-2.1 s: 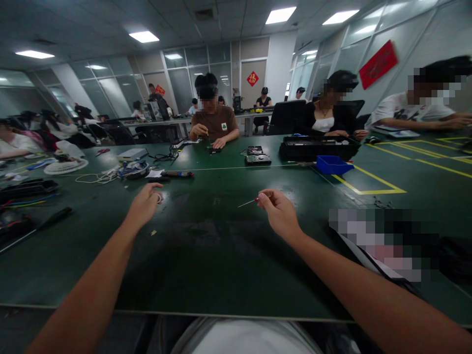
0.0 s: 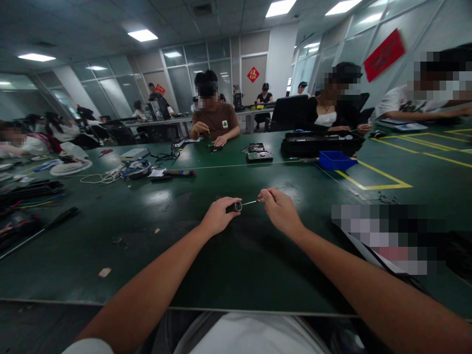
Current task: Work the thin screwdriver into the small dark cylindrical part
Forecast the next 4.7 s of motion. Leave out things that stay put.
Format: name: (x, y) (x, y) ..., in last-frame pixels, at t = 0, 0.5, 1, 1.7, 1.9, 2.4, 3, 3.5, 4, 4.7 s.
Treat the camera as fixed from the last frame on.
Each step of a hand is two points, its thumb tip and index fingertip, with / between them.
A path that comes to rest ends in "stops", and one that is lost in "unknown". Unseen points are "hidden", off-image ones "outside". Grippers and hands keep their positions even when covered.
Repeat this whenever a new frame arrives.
small dark cylindrical part: (235, 206) (232, 204) (233, 203) (234, 204) (234, 205) (233, 204) (233, 203) (234, 207) (235, 207) (224, 195)
left hand: (238, 213)/(242, 200) (237, 210)/(241, 197) (237, 209)/(240, 197) (238, 211)/(241, 198) (238, 211)/(241, 198) (237, 210)/(239, 197) (236, 209)/(240, 196) (237, 211)/(242, 199) (238, 212)/(243, 201) (229, 199)/(230, 188)
right hand: (262, 191)/(258, 197) (260, 192)/(259, 193) (266, 186)/(264, 192) (260, 190)/(259, 198) (261, 191)/(258, 198) (261, 193)/(256, 192) (266, 186)/(266, 191) (263, 188)/(261, 192) (261, 191)/(259, 194) (268, 188)/(265, 191)

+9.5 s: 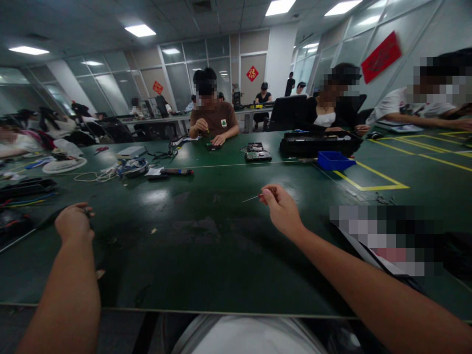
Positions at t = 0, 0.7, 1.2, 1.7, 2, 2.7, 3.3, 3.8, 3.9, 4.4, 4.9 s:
small dark cylindrical part: hidden hidden hidden (146, 198) (218, 196) (236, 204) (238, 207) (237, 205) stops
right hand: (264, 189)/(261, 192) (264, 189)/(261, 192) (263, 190)/(260, 193) (260, 192)/(258, 193) (256, 194)/(258, 202) (262, 191)/(260, 193) (263, 189)/(260, 198) (266, 190)/(261, 186) (264, 189)/(262, 187) (269, 184)/(268, 188) (264, 189)/(263, 192)

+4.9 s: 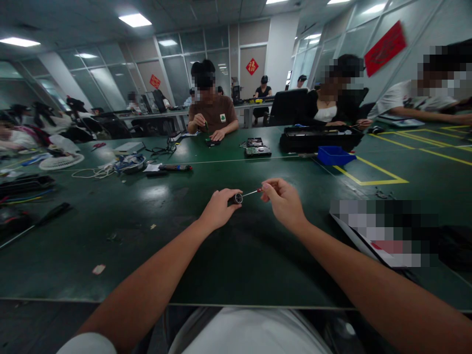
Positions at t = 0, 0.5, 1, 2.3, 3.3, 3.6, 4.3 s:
left hand: (239, 205)/(243, 193) (240, 206)/(244, 195) (240, 202)/(244, 189) (239, 205)/(246, 193) (240, 206)/(244, 194) (241, 207)/(244, 194) (234, 198)/(233, 188)

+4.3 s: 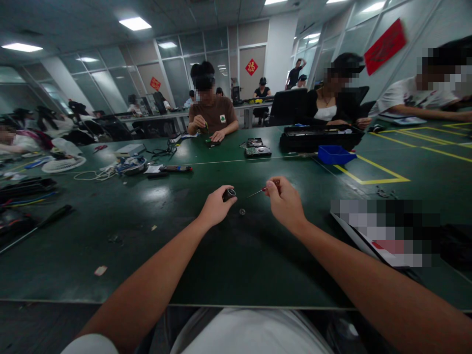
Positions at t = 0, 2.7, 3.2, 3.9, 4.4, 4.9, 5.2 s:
thin screwdriver with red handle: (261, 191) (257, 196) (257, 195) (257, 195) (255, 194) (256, 202) (253, 194)
small dark cylindrical part: (229, 194) (83, 212) (84, 210) (89, 210) (153, 178) (233, 196) (231, 199)
left hand: (234, 199)/(234, 188) (81, 207)/(81, 204) (84, 209)/(83, 203) (87, 206)/(86, 203) (159, 182)/(155, 174) (239, 202)/(241, 190) (235, 205)/(237, 192)

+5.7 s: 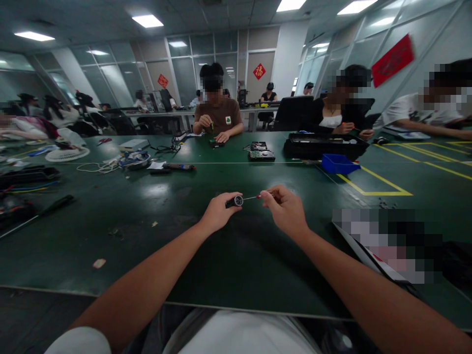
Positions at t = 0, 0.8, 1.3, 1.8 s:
right hand: (262, 192)/(262, 196) (272, 185)/(268, 193) (265, 188)/(263, 192) (272, 186)/(269, 190)

